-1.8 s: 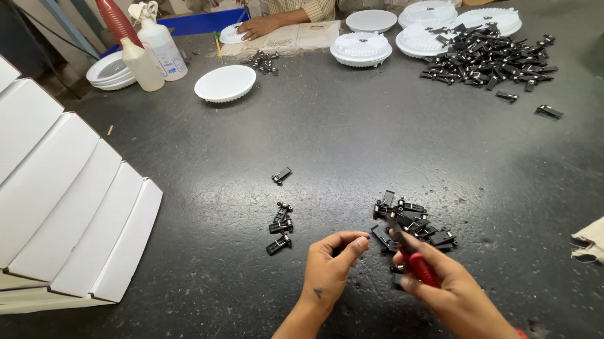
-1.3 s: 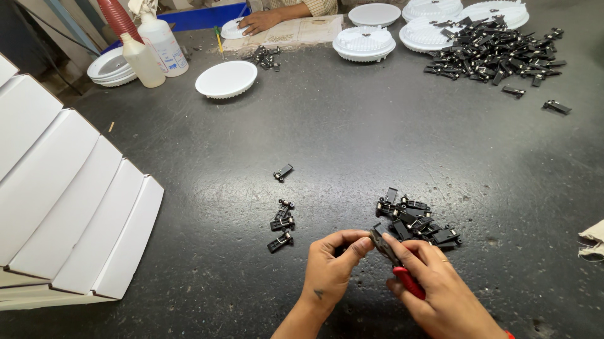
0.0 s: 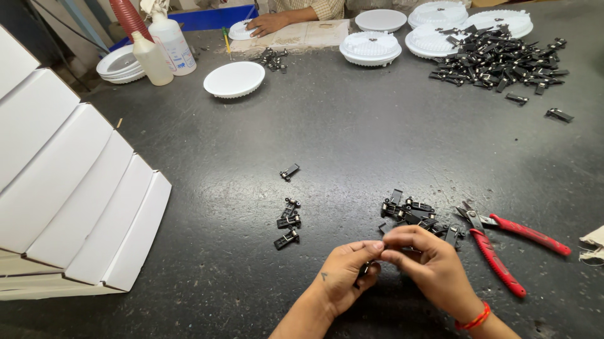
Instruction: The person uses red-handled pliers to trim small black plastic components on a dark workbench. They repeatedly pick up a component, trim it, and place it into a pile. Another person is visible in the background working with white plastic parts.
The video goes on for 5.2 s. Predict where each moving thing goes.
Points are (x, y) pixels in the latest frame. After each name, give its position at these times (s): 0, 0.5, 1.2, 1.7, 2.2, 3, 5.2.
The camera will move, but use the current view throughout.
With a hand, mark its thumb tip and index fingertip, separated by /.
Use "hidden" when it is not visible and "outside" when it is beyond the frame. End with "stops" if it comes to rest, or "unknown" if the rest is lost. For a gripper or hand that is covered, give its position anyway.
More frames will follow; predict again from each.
black plastic spring clip: (364, 268) (350, 261) (385, 250) (393, 240) (287, 207) stops
black plastic spring clip: hidden hidden hidden hidden (420, 252) (395, 251) hidden
left hand: (376, 246)/(381, 252) (342, 228)/(350, 216) (380, 244)/(382, 231) (385, 249)/(385, 236) (403, 273)/(418, 258) (400, 254)/(395, 242) (231, 285)/(227, 279)
right hand: (388, 256)/(384, 244) (369, 272)/(369, 263) (406, 251)/(399, 243) (413, 243)/(403, 235) (440, 233)/(433, 224) (402, 260)/(398, 243) (313, 240)/(321, 229)

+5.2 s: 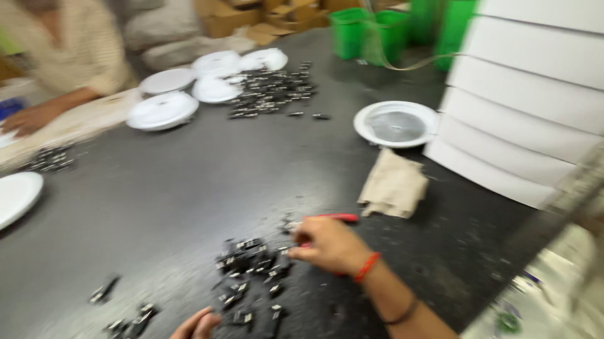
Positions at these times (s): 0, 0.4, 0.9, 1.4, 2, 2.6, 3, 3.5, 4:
red-handled pliers: (316, 224) (389, 228) (377, 247) (359, 266) (374, 257) (442, 223) stops
black plastic spring clip: hidden hidden (309, 270) (300, 262) (302, 259) (346, 268) (318, 263) (318, 267) (342, 257)
left hand: (215, 313)/(211, 307) (290, 275)/(292, 269) (328, 261)/(330, 256) (322, 252)/(326, 247) (324, 247)/(328, 243) (345, 263)/(350, 262) (317, 244)/(322, 237) (314, 239)/(318, 239) (338, 257)/(340, 243)
right hand: (291, 256)/(299, 244) (389, 260)/(396, 206) (386, 276)/(367, 224) (369, 291)/(349, 232) (382, 276)/(367, 233) (368, 269)/(364, 255) (362, 265)/(359, 258) (346, 282)/(341, 272) (370, 259)/(364, 248)

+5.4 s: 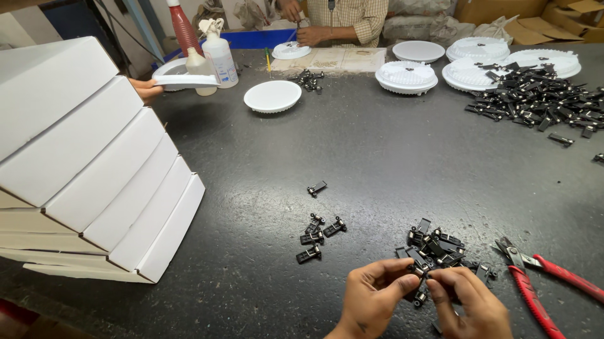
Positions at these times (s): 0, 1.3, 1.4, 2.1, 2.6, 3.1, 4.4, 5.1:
red-handled pliers: (529, 270) (529, 270) (529, 270) (529, 270) (529, 270) (529, 270) (433, 292) (440, 298)
black plastic spring clip: (418, 276) (294, 193) stops
black plastic spring clip: hidden (415, 283) (407, 285) (402, 286) (400, 287) (405, 284) (378, 272) (378, 274)
left hand: (410, 278)/(412, 263) (411, 278)/(418, 267) (405, 271)/(409, 264) (369, 238)/(381, 244) (418, 286)/(422, 278) (410, 278)/(412, 273) (397, 263)/(403, 261) (400, 266)/(403, 264)
right hand: (431, 282)/(435, 274) (428, 294)/(424, 278) (415, 297)/(414, 281) (445, 284)/(433, 288) (426, 293)/(415, 288) (421, 301)/(414, 289) (427, 314)/(418, 259) (434, 308)/(423, 267)

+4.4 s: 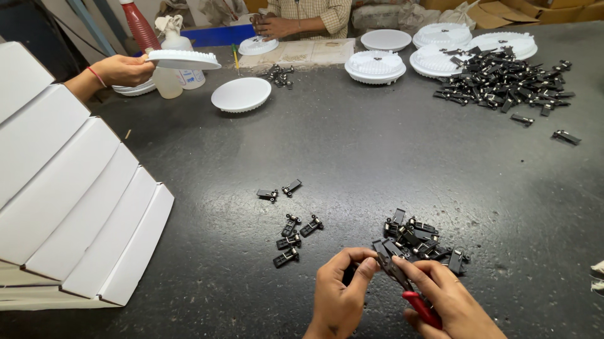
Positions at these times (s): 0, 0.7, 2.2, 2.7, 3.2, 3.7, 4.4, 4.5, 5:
red-handled pliers: (408, 287) (415, 293) (499, 254) stops
black plastic spring clip: (353, 272) (353, 275) (370, 283) (386, 273) (395, 282) (351, 258) (294, 228) stops
black plastic spring clip: (394, 250) (394, 250) (394, 250) (394, 250) (394, 250) (394, 250) (368, 249) (375, 259) (364, 258)
left hand: (371, 262)/(376, 259) (373, 265)/(376, 262) (368, 253)/(381, 258) (382, 264)/(383, 251) (393, 281)/(394, 262) (332, 233)/(323, 217) (362, 249)/(360, 241) (374, 258)/(372, 249) (381, 265)/(380, 263)
right hand: (405, 309)/(393, 253) (412, 301)/(399, 261) (380, 302)/(378, 291) (416, 278)/(409, 266) (416, 284)/(413, 273) (446, 256)/(435, 250) (408, 270)/(406, 259) (398, 276)/(394, 261) (392, 283)/(387, 270)

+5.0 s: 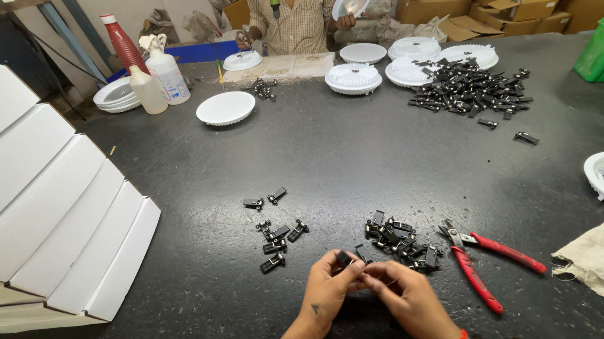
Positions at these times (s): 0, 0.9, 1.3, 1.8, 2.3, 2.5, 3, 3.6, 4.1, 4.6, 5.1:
red-handled pliers: (470, 250) (470, 250) (470, 250) (470, 250) (470, 250) (470, 250) (470, 250) (473, 250) (460, 238) (383, 291) (387, 289)
black plastic spring clip: (346, 261) (355, 265) (360, 268) (371, 278) (368, 281) (370, 272) (350, 267) (325, 261) (330, 264) (330, 269) (332, 272)
left hand: (360, 266)/(360, 263) (350, 253)/(351, 246) (355, 263)/(355, 250) (378, 281)/(368, 257) (363, 267)/(373, 270) (367, 269)/(367, 262) (329, 244)/(342, 244) (337, 249)/(341, 238) (346, 256)/(349, 249) (349, 262)/(354, 257) (354, 267)/(357, 263)
right hand: (372, 282)/(367, 271) (397, 258)/(385, 251) (387, 268)/(374, 263) (382, 278)/(381, 277) (376, 279)/(371, 291) (377, 282)/(373, 293) (387, 275)/(374, 279) (466, 269)/(496, 225) (458, 257)/(469, 222) (375, 305)/(365, 257) (377, 303)/(370, 253)

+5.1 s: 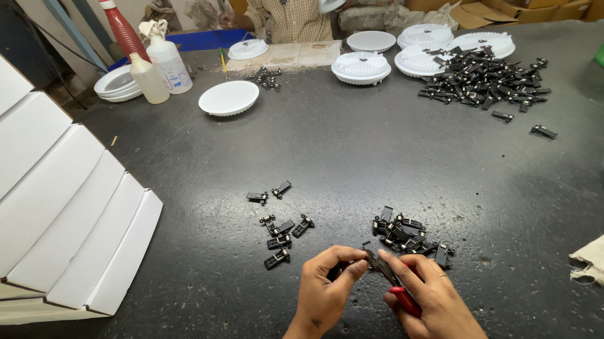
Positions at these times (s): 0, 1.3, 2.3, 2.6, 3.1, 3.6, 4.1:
red-handled pliers: (397, 286) (397, 285) (393, 289) (390, 287) (396, 293) (392, 288) (497, 234)
black plastic spring clip: (341, 268) (358, 276) (356, 280) (354, 277) (355, 273) (336, 270) (332, 259)
left hand: (364, 264)/(367, 259) (360, 273)/(366, 273) (357, 277)/(362, 278) (354, 276)/(360, 276) (355, 270)/(362, 271) (358, 271)/(361, 264) (350, 254)/(356, 249)
right hand: (386, 300)/(380, 249) (393, 300)/(378, 258) (399, 302)/(378, 264) (399, 301)/(380, 266) (386, 306)/(376, 265) (384, 299)/(375, 257) (481, 243)/(497, 210)

